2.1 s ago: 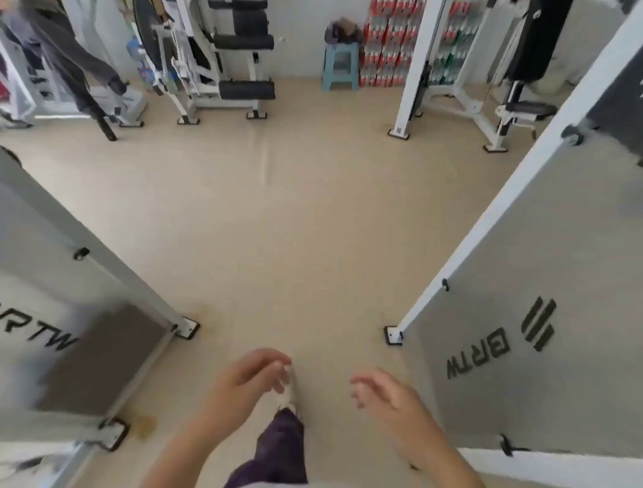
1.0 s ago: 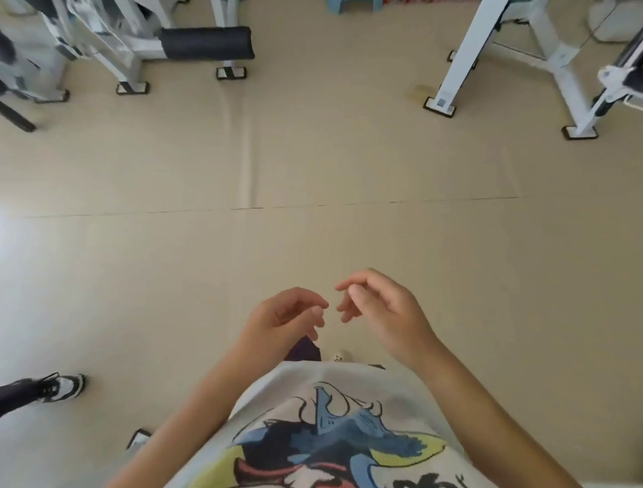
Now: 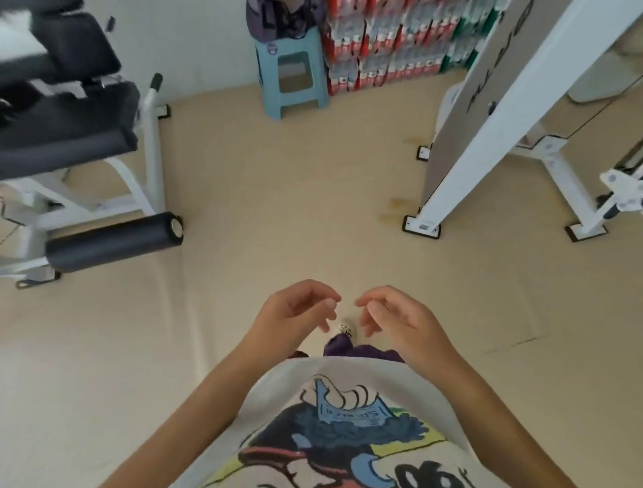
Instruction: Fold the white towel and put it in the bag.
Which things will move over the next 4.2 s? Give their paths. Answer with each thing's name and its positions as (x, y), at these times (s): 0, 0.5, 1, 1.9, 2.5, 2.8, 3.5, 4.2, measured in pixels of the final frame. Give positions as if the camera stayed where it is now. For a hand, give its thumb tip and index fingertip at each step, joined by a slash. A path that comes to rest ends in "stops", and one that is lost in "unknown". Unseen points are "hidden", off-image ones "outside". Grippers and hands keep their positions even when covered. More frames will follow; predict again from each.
left hand: (331, 302)/(338, 302) (313, 66)/(318, 66) outside outside outside outside outside outside
right hand: (370, 305)/(356, 306) (347, 44)/(337, 47) outside outside outside outside outside outside

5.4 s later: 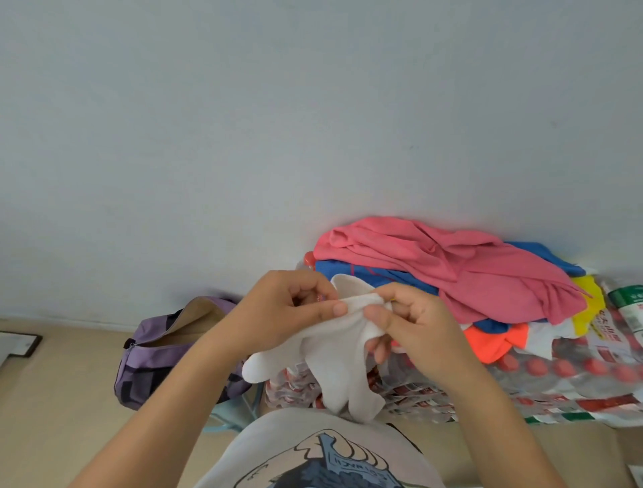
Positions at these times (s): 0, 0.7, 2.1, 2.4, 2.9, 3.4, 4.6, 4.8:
white towel: (337, 347) (329, 333) (321, 366) (309, 361) (339, 379) (339, 360) (316, 355) (309, 354)
left hand: (342, 304)/(334, 311) (317, 301)/(308, 305) (318, 290)/(321, 292) (319, 298)/(320, 302) (358, 348)/(351, 344) (333, 301)/(326, 274) (308, 292)/(300, 269) (315, 293)/(309, 259)
right hand: (365, 305)/(363, 306) (391, 293)/(382, 293) (348, 319)/(352, 291) (320, 345)/(325, 349) (344, 325)/(345, 340) (361, 327)/(359, 333) (369, 328)/(370, 320) (355, 337)/(350, 330)

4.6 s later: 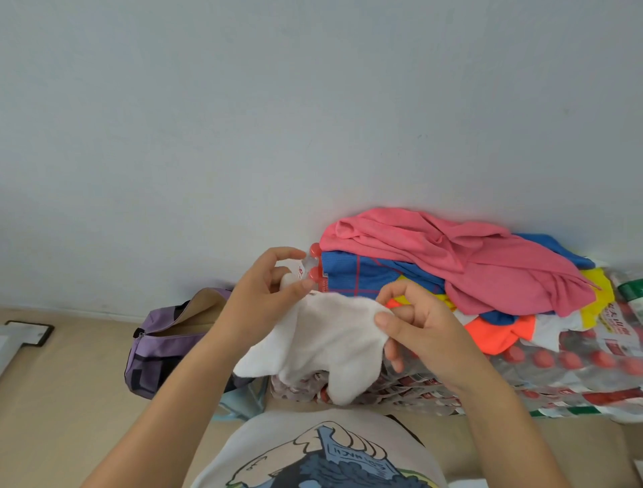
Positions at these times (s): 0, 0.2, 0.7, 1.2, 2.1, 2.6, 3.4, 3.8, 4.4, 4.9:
white towel: (323, 340) (318, 337) (323, 346) (330, 347) (323, 333) (340, 345) (328, 328) (334, 320) (338, 333) (317, 339)
left hand: (315, 280)/(307, 257) (322, 279)/(316, 246) (329, 273)/(325, 279) (334, 258)/(347, 270) (299, 257)/(303, 264) (300, 305)/(298, 302) (263, 276)/(267, 277) (260, 269)/(260, 271) (249, 248)/(250, 257) (323, 264)/(338, 270)
right hand: (376, 315)/(377, 308) (362, 322)/(357, 315) (346, 295)/(352, 297) (341, 270)/(347, 272) (348, 325)/(359, 322) (357, 317)/(365, 301) (379, 303)/(377, 303) (400, 279)/(400, 277) (408, 279)/(420, 284) (343, 286)/(336, 285)

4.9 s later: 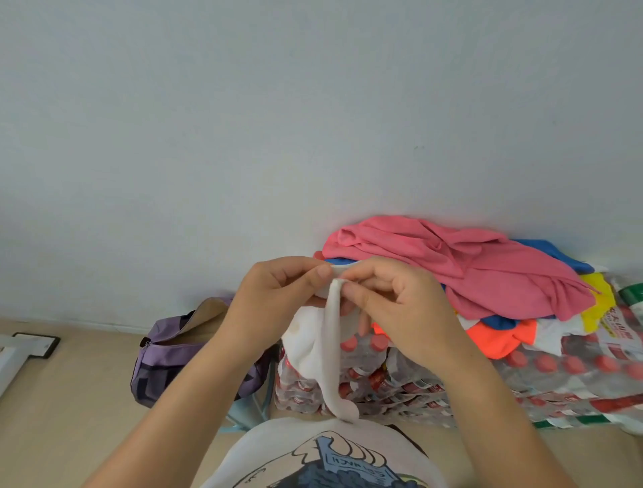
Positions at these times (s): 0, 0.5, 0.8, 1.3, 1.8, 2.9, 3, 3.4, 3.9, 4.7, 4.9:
white towel: (321, 337) (322, 325) (307, 290) (329, 295) (358, 310) (359, 345) (356, 347) (369, 264) (354, 327) (364, 307) (366, 299)
left hand: (326, 266)/(340, 272) (348, 277)/(351, 261) (287, 234)/(292, 229) (277, 230)/(285, 236) (331, 297)/(335, 291) (332, 314)/(319, 309) (338, 303)/(324, 297) (342, 293)/(331, 278) (326, 361)/(335, 335) (339, 257)/(332, 273) (355, 286)/(358, 282)
right hand: (345, 287)/(338, 285) (338, 261)/(358, 265) (373, 268)/(383, 265) (385, 258)/(384, 247) (390, 257)/(374, 259) (393, 319)/(399, 310) (398, 308)/(404, 303) (403, 304)/(407, 282) (377, 370)/(376, 342) (393, 283)/(390, 270) (391, 296)/(394, 270)

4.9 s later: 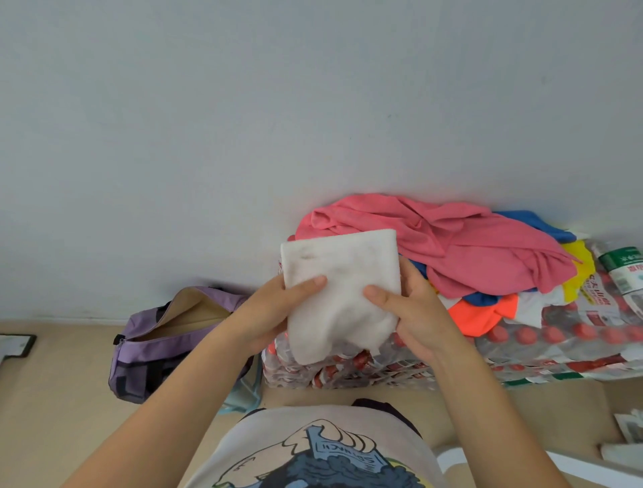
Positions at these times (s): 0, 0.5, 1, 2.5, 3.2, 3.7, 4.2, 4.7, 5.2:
white towel: (340, 292) (328, 322) (333, 267) (290, 278) (64, 269) (90, 323) (114, 326) (95, 302) (119, 326)
left hand: (325, 280)/(331, 272) (316, 290)/(321, 288) (311, 296)/(311, 265) (272, 275)/(255, 267) (157, 342)/(147, 344) (142, 362)/(145, 362) (137, 353)/(142, 361) (142, 343)/(143, 335) (144, 345)/(136, 323)
right hand: (365, 289)/(369, 257) (373, 296)/(360, 290) (363, 294)/(368, 269) (286, 274)/(268, 292) (177, 299)/(190, 288) (174, 355)/(174, 346) (183, 342)/(192, 345) (175, 315)/(182, 308) (177, 347)/(185, 347)

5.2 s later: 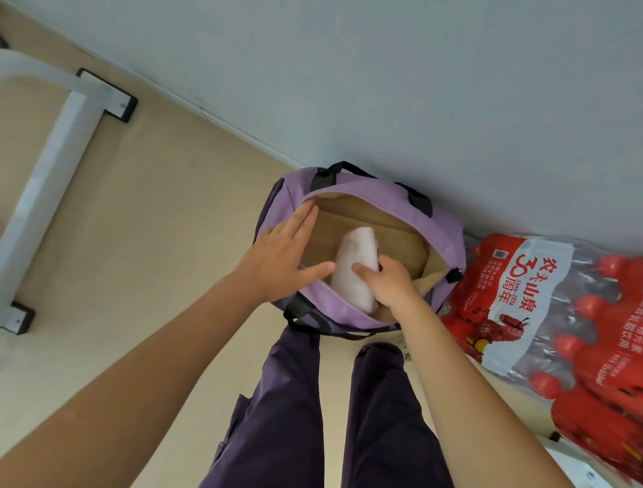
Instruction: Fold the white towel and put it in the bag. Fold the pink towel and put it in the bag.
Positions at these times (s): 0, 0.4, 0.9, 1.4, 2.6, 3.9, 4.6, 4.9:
white towel: (355, 268) (315, 233) (330, 249) (330, 249) hidden hidden hidden hidden
purple duffel bag: (362, 250) (360, 245) (365, 249) (388, 246) (375, 259) stops
left hand: (333, 262)/(316, 205) (324, 268)/(310, 208) (316, 260)/(296, 234) (322, 229)/(298, 187) unknown
right hand: (353, 262)/(358, 263) (305, 242)/(308, 239) (418, 260)/(430, 261) (426, 295)/(446, 263) unknown

